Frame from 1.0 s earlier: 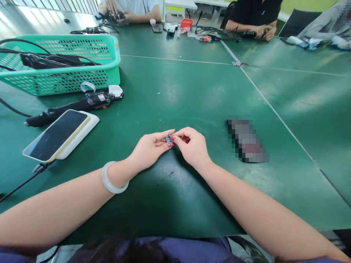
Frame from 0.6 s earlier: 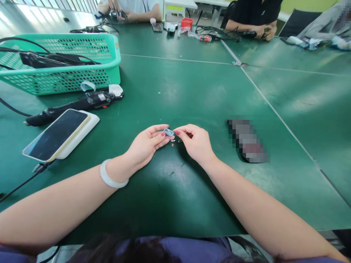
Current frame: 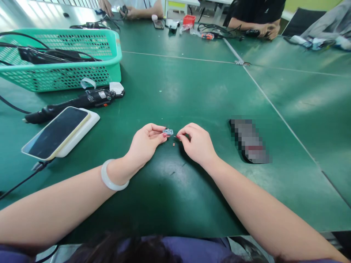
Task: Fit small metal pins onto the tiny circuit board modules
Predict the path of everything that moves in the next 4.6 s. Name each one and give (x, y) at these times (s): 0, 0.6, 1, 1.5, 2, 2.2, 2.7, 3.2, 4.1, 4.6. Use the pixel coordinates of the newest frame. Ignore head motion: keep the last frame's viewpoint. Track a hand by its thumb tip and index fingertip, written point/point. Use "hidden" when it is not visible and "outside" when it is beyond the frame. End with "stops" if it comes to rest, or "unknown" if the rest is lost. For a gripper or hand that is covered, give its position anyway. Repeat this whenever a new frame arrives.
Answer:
tiny blue-grey circuit module: (168, 132) (170, 133) (167, 133) (169, 138) (172, 141) (172, 141) (171, 138) (165, 129) (168, 133) (170, 133)
left hand: (169, 133)/(164, 130) (171, 134)/(165, 133) (168, 133)/(164, 132) (169, 138)/(168, 136) (172, 142)/(172, 141) (173, 143)/(172, 142) (170, 137)/(168, 137) (165, 131)/(161, 129) (172, 136)/(166, 138) (171, 133)/(166, 134)
right hand: (179, 135)/(177, 139) (180, 132)/(175, 134) (174, 144)/(173, 145) (178, 140)/(175, 144) (179, 137)/(176, 141) (178, 138)/(175, 142) (181, 136)/(171, 135) (168, 140)/(167, 140) (177, 134)/(176, 138) (187, 133)/(183, 133)

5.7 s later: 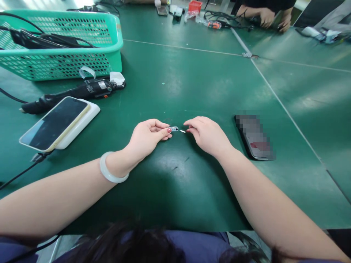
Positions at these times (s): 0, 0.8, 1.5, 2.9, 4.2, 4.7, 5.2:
small slotted metal clip: (183, 131) (182, 136) (185, 134) (176, 133) stops
left hand: (174, 129)/(169, 129) (175, 130)/(169, 131) (175, 134)/(171, 132) (178, 136)/(172, 134) stops
right hand: (188, 129)/(183, 127) (188, 133)/(185, 138) (190, 133)/(188, 137) (181, 131)/(178, 135) (179, 134)/(177, 132) (179, 134)/(178, 132) (176, 135)/(177, 134)

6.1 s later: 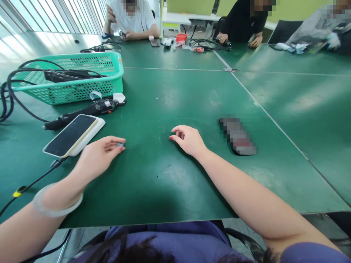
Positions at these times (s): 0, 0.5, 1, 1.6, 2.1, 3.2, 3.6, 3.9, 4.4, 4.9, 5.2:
tiny blue-grey circuit module: (119, 145) (94, 153) (97, 151) (161, 127) (161, 128) (166, 131) (166, 131) (167, 132) stops
small slotted metal clip: (125, 148) (103, 154) (130, 147) (164, 138) stops
left hand: (124, 147)/(124, 143) (99, 154)/(98, 150) (106, 151)/(104, 147) (167, 126)/(164, 127) (166, 126)/(163, 126) (169, 132)/(169, 128) (169, 132)/(170, 127) (168, 135)/(170, 127) (169, 137)/(172, 128) stops
right hand: (170, 137)/(172, 134) (171, 135)/(171, 133) (171, 133)/(170, 133) (178, 132)/(171, 132) (163, 142)/(166, 138) (167, 136)/(169, 137) (171, 133)/(170, 135) (172, 132)/(171, 135) stops

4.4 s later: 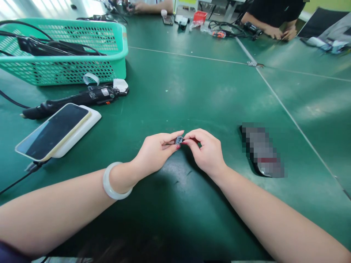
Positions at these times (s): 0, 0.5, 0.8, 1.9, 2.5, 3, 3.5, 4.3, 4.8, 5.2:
tiny blue-grey circuit module: (179, 140) (180, 140) (180, 141) (167, 129) (170, 132) (177, 137) (177, 140) (170, 129) (171, 131) (175, 137)
left hand: (180, 145)/(184, 133) (182, 147)/(186, 135) (183, 147)/(185, 135) (171, 129)/(166, 123) (174, 132)/(173, 125) (180, 140)/(178, 132) (182, 146)/(179, 136) (169, 129)/(169, 125) (170, 130)/(171, 126) (179, 141)/(174, 134)
right hand: (186, 139)/(184, 143) (186, 141)/(185, 144) (186, 141)/(185, 145) (177, 145)/(175, 147) (182, 143)/(180, 148) (188, 138)/(186, 141) (185, 140)/(181, 141) (180, 140)/(177, 144) (181, 140)/(179, 143) (188, 136)/(186, 140)

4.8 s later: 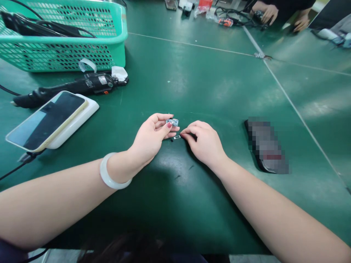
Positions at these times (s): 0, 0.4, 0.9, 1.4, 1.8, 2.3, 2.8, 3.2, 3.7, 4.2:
tiny blue-grey circuit module: (173, 123) (177, 129) (179, 135) (170, 119) (173, 123) (174, 124) (174, 124) (176, 128) (174, 125) (179, 131)
small slotted metal clip: (177, 137) (177, 137) (177, 137) (177, 137) (180, 136) (183, 134) (183, 134) (182, 133) (184, 134) (186, 130)
left hand: (172, 122)/(172, 118) (181, 134)/(176, 126) (184, 140)/(177, 134) (170, 119)/(168, 118) (175, 124)/(171, 119) (176, 126)/(172, 121) (176, 126)/(171, 121) (183, 132)/(174, 127) (179, 125)/(171, 123) (183, 136)/(176, 129)
right hand: (182, 134)/(181, 136) (190, 129)/(187, 133) (186, 132)/(183, 136) (180, 135)/(178, 133) (183, 132)/(181, 137) (186, 131)/(182, 132) (180, 133)/(177, 135) (186, 130)/(183, 131) (187, 132)/(184, 131) (192, 129)/(188, 133)

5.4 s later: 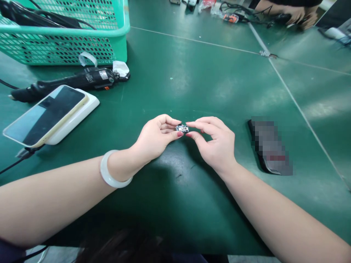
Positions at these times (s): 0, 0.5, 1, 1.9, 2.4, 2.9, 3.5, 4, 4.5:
tiny blue-grey circuit module: (182, 129) (183, 129) (171, 129) (79, 153) (126, 138) (178, 121) (174, 122) (177, 125) (182, 133)
small slotted metal clip: (183, 129) (183, 129) (149, 138) (95, 151) (136, 145) (186, 139) (186, 139) (186, 139) hidden
left hand: (186, 133)/(179, 126) (186, 132)/(180, 125) (179, 131)/(177, 125) (85, 150)/(89, 147) unknown
right hand: (189, 129)/(185, 126) (187, 130)/(185, 125) (182, 132)/(185, 126) (193, 123)/(189, 121) (192, 124)/(187, 122) (192, 128)/(182, 127) (181, 140)/(178, 138) (192, 131)/(187, 130) (186, 131)/(185, 135)

